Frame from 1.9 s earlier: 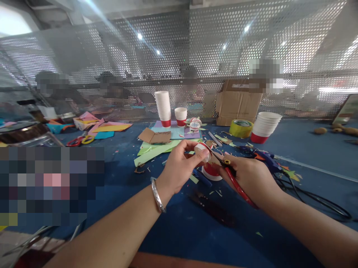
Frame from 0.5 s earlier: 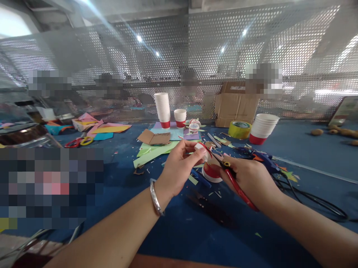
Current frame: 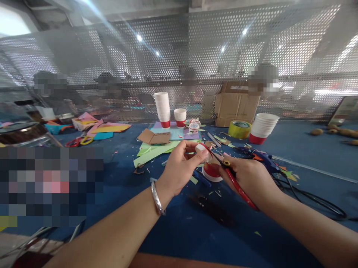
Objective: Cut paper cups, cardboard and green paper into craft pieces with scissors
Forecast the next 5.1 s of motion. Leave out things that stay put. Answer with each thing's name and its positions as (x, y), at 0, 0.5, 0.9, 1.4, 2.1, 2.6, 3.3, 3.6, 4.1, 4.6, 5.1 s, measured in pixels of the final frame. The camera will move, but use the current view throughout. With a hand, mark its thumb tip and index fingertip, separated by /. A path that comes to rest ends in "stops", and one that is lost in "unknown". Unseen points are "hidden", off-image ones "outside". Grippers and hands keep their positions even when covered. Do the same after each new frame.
white paper cup base: (202, 153) (202, 153) (204, 155) (198, 149) (192, 152) (198, 156) (215, 167) (209, 154) (206, 148) (209, 152) (212, 155)
red and yellow scissors: (227, 168) (228, 169) (228, 170) (235, 162) (233, 164) (234, 163) (236, 163) (238, 159) (242, 158) (235, 163) (235, 162)
left hand: (210, 150)/(202, 147) (210, 150)/(202, 148) (212, 154)/(204, 150) (197, 143)/(198, 142) (203, 151)/(196, 139) (205, 152)/(202, 142) (228, 182)/(225, 155) (212, 150)/(219, 147) (199, 137)/(212, 141) (204, 150)/(208, 138) (206, 153)/(209, 142)
right hand: (219, 165)/(220, 166) (218, 165)/(220, 165) (216, 166)/(216, 163) (220, 157)/(226, 164) (218, 161)/(230, 167) (214, 162)/(223, 168) (222, 166)/(222, 165) (217, 161)/(221, 160) (219, 156)/(225, 164) (220, 163)/(225, 159) (230, 156)/(228, 158)

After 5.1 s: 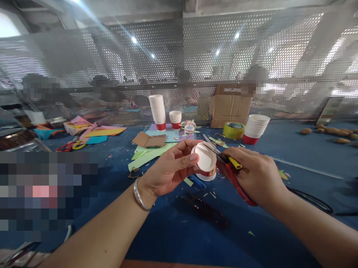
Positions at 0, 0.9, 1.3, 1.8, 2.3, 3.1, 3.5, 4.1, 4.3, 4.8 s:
white paper cup base: (204, 158) (199, 157) (198, 157) (199, 157) (200, 156) (200, 158) (202, 159) (198, 154) (195, 162) (183, 189)
left hand: (199, 156)/(201, 145) (192, 146)/(205, 149) (188, 144)/(204, 149) (189, 144)/(205, 151) (189, 143)/(206, 150) (190, 144)/(205, 153) (199, 155)/(206, 146) (208, 163)/(203, 142) (204, 168)/(200, 158) (199, 173)/(200, 161)
right hand: (222, 159)/(222, 160) (222, 162)/(228, 168) (222, 162)/(227, 168) (224, 162)/(227, 168) (224, 162)/(228, 169) (226, 163)/(226, 168) (222, 155)/(231, 162) (215, 159)/(226, 165) (216, 157)/(228, 163) (216, 158)/(226, 161)

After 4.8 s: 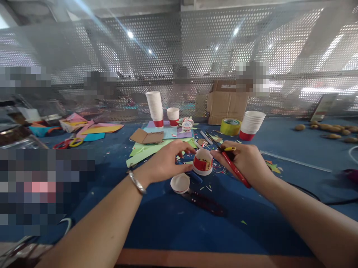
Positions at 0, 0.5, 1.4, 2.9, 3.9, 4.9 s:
red and yellow scissors: (227, 157) (227, 157) (212, 180) (213, 184) stops
bottomless red and white paper cup: (202, 162) (195, 139) (199, 133) (246, 122) hidden hidden
left hand: (195, 168)/(196, 156) (192, 145)/(190, 145) (187, 139)/(188, 143) (192, 142)/(193, 142) (148, 92)/(152, 94) (150, 96)/(151, 95)
right hand: (211, 153)/(221, 156) (212, 151)/(221, 157) (211, 175)/(205, 160) (247, 112)/(247, 114) (210, 155)/(204, 155) (209, 156)/(203, 156)

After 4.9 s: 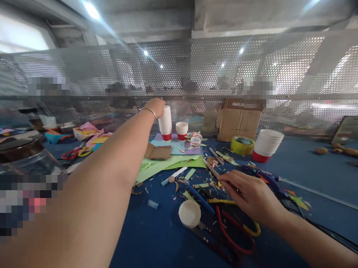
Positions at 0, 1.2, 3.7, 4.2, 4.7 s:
red and yellow scissors: (229, 217) (228, 219) (239, 200) hidden hidden
red and white paper cup: (164, 109) hidden (201, 162) (199, 160) (217, 177)
right hand: (225, 182)/(217, 182) (221, 212)/(220, 203) (229, 200)/(242, 224) unknown

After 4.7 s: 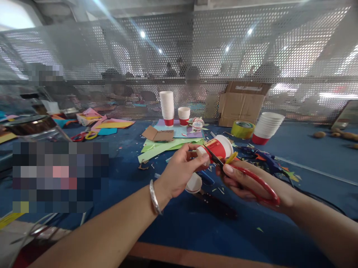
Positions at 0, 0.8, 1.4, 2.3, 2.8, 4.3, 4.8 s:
red and white paper cup: (216, 150) (214, 146) (214, 143) (219, 144) (215, 138) (216, 141) (213, 138)

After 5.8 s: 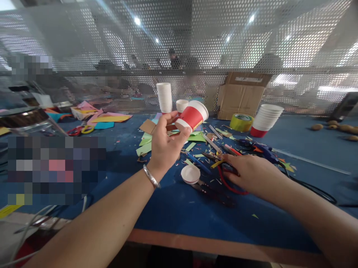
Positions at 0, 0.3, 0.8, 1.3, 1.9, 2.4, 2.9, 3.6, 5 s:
red and white paper cup: (192, 117) (190, 116) (194, 121) (201, 127) (206, 126) (209, 127) (216, 133) (216, 133) (221, 135)
dark-handled snips: (213, 194) (213, 194) (213, 190) (221, 151) (217, 146) (218, 147) (219, 147) (219, 146) (224, 144)
left hand: (191, 128)/(181, 114) (188, 125)/(180, 113) (191, 126)/(186, 120) (198, 134)/(196, 131) (204, 139)/(199, 126) (210, 144)/(201, 127) (217, 147)/(207, 135) (210, 140)/(206, 132) (218, 147)/(202, 127)
right hand: (228, 170)/(222, 157) (219, 174)/(216, 168) (220, 190)/(218, 195) (224, 155)/(227, 167) (222, 148)/(218, 160) (221, 147)/(225, 162) (222, 145)/(223, 160) (220, 146)/(225, 163) (224, 144)/(226, 160)

